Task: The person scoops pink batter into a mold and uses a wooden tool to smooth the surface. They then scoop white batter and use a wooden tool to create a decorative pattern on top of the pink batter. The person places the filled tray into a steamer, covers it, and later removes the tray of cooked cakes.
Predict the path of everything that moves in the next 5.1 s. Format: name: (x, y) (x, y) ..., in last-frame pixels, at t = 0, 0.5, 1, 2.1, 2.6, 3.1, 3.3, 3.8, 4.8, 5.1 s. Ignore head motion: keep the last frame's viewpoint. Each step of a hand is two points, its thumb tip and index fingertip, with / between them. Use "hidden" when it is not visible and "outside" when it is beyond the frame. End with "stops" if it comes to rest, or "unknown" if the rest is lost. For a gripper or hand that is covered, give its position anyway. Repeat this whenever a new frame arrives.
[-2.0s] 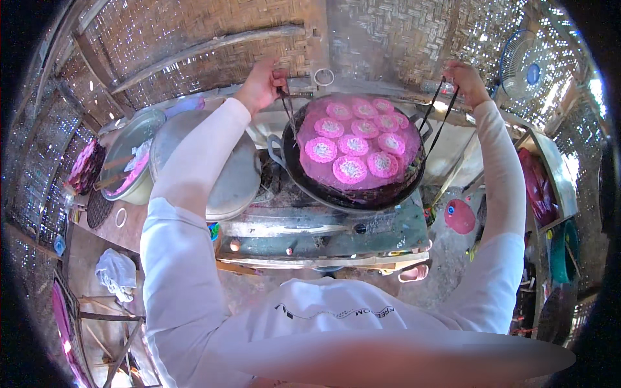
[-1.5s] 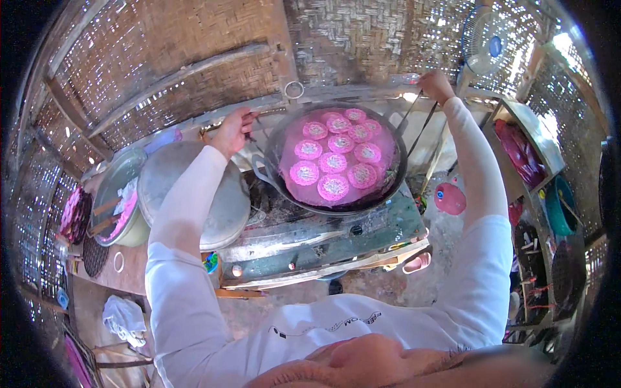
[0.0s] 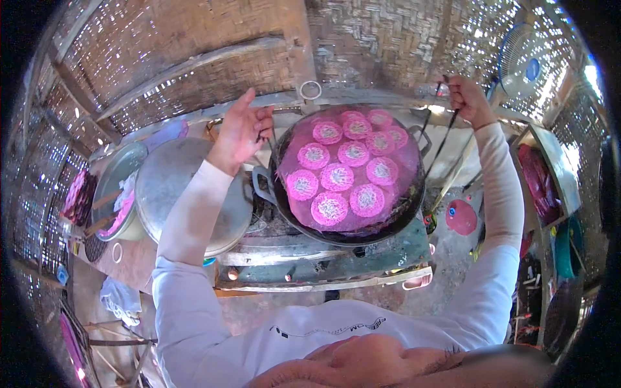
stack of woven steamer trays with purple-pink mesh and cakes: (347, 173) (279, 156) (139, 320) hidden hidden hidden hidden hidden hidden hidden
pink mesh sheet with round cakes: (347, 169) (269, 154) (128, 324) hidden hidden hidden hidden hidden hidden hidden
left hand: (246, 90)/(275, 109) (103, 74)/(143, 76) unknown

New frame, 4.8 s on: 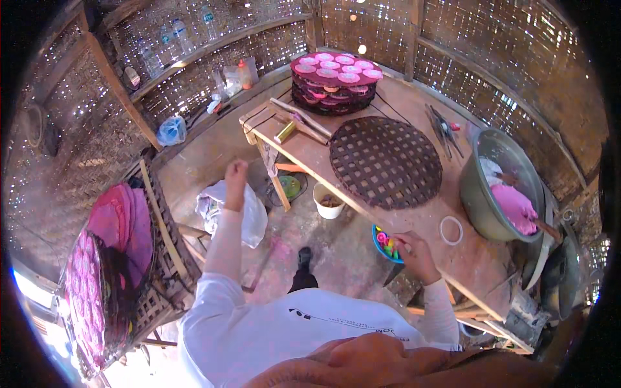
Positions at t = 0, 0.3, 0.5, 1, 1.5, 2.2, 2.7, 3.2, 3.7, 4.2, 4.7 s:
stack of woven steamer trays with red mesh and pale pink cakes: (335, 81) (335, 81) (335, 81) (332, 77) (331, 73) (330, 66) (345, 59) (438, 126) (553, 273) (561, 230) (548, 239)
left hand: (245, 164)/(246, 162) (247, 123)/(245, 120) (252, 128)/(250, 126) (234, 98)/(234, 101) (239, 44)/(247, 46) (270, 6)/(288, 16) outside outside (558, 60)/(576, 115) (566, 131)/(576, 159) (563, 133)/(570, 172)
right hand: (400, 243)/(398, 237) (408, 154)/(407, 153) (402, 121)/(403, 121) (406, 123)/(410, 124) (415, 65)/(414, 67) (394, 25)/(397, 28) outside unknown

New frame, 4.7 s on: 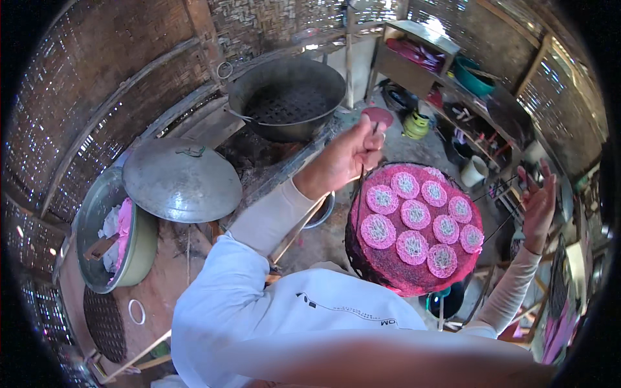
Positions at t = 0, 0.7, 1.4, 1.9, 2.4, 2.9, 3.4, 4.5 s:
stack of woven steamer trays with red mesh and pale pink cakes: (415, 228) (429, 258) (417, 208) (413, 198) (400, 191) (391, 182) stops
left hand: (360, 114)/(394, 134) (398, 212)/(423, 184) (295, 198)/(323, 181) (374, 196)/(354, 176) (396, 190)/(385, 165) (380, 200)/(373, 184) (380, 214)/(375, 199) (378, 217)/(372, 202)
right hand: (554, 179)/(539, 160) (577, 191)/(569, 161) (482, 99)/(459, 85) (447, 132)/(440, 119) (463, 143)/(459, 136) (432, 151)/(429, 146) (426, 149)/(424, 147) (427, 156)/(427, 155)

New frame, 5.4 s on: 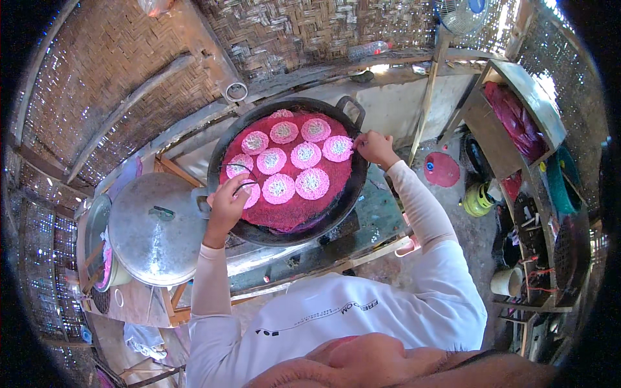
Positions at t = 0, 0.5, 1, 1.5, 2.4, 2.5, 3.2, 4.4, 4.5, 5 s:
stack of woven steamer trays with red mesh and pale pink cakes: (287, 171) (287, 171) (288, 171) (288, 171) (287, 171) (287, 171) (291, 170) (303, 155) stops
large domed metal lid: (159, 229) (159, 229) (159, 229) (159, 229) (159, 229) (159, 229) (159, 229) (164, 227) (160, 231) (109, 232)
left hand: (249, 191)/(247, 177) (250, 192)/(247, 178) (247, 193)/(245, 178) (249, 192)/(247, 177) (250, 190)/(248, 174) (251, 190)/(248, 173) (249, 172)/(244, 154) (159, 279)/(143, 280) (152, 276)/(147, 276) (92, 286)/(94, 281)
right hand: (361, 148)/(356, 147) (357, 141)/(357, 142) (356, 148)/(358, 146) (361, 139)/(353, 137) (365, 137)/(359, 132) (371, 135)/(367, 132) (352, 113)/(351, 113) (166, 194)/(175, 195) (168, 192)/(174, 198) (114, 175)/(118, 184)

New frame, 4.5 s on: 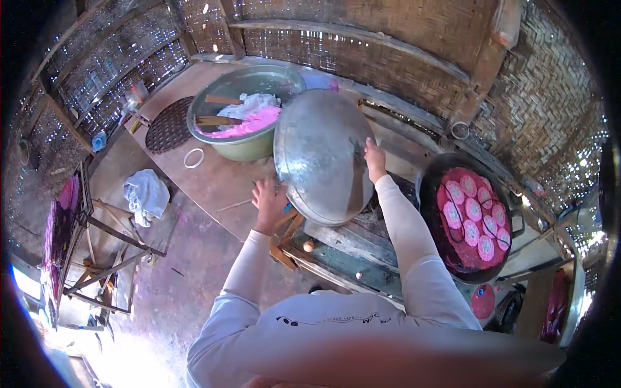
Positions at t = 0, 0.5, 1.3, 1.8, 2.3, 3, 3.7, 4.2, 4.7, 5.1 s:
large domed metal lid: (325, 157) (337, 116) (469, 214) (456, 219) (456, 219) (456, 219) hidden hidden hidden hidden
left hand: (286, 185)/(274, 178) (250, 131)/(256, 129) (431, 254)/(435, 225) (426, 255)/(428, 228) (419, 250)/(423, 221) (269, 349)/(271, 346) (204, 328)/(207, 331) (157, 273)/(158, 277) (95, 251)/(93, 254) (56, 255)/(55, 256)
right hand: (366, 140)/(364, 148) (418, 97)/(415, 107) (508, 180)/(502, 189) (494, 184)/(490, 193) (498, 186)/(498, 188) (331, 297)/(329, 295) (198, 276)/(197, 273) (151, 198)/(150, 197) (120, 206)/(120, 207) (74, 184)/(76, 183)

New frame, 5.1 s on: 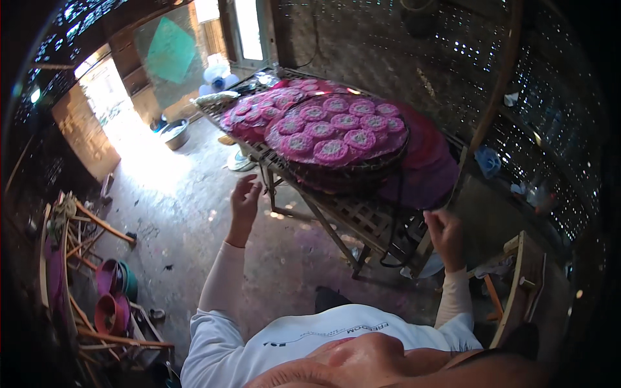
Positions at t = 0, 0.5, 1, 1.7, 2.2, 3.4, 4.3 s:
pink mesh sheet with round cakes: (336, 129) (336, 129) (336, 133) (327, 80) (294, 88) (288, 82) (288, 82)
pink mesh sheet with round cakes: hidden hidden hidden (274, 84) (274, 84) (312, 105) (315, 106)
left hand: (260, 182)/(258, 175) (264, 129)/(269, 131) (276, 129)/(271, 135) (263, 59)/(270, 56) (260, 85)/(259, 81) (331, 105)/(334, 102) (332, 107)/(335, 102)
right hand: (428, 217)/(430, 220) (404, 138)/(406, 137) (394, 142)/(399, 145) (379, 62)/(385, 66) (346, 70)/(352, 69) (400, 165)/(406, 172) (408, 163)/(413, 169)

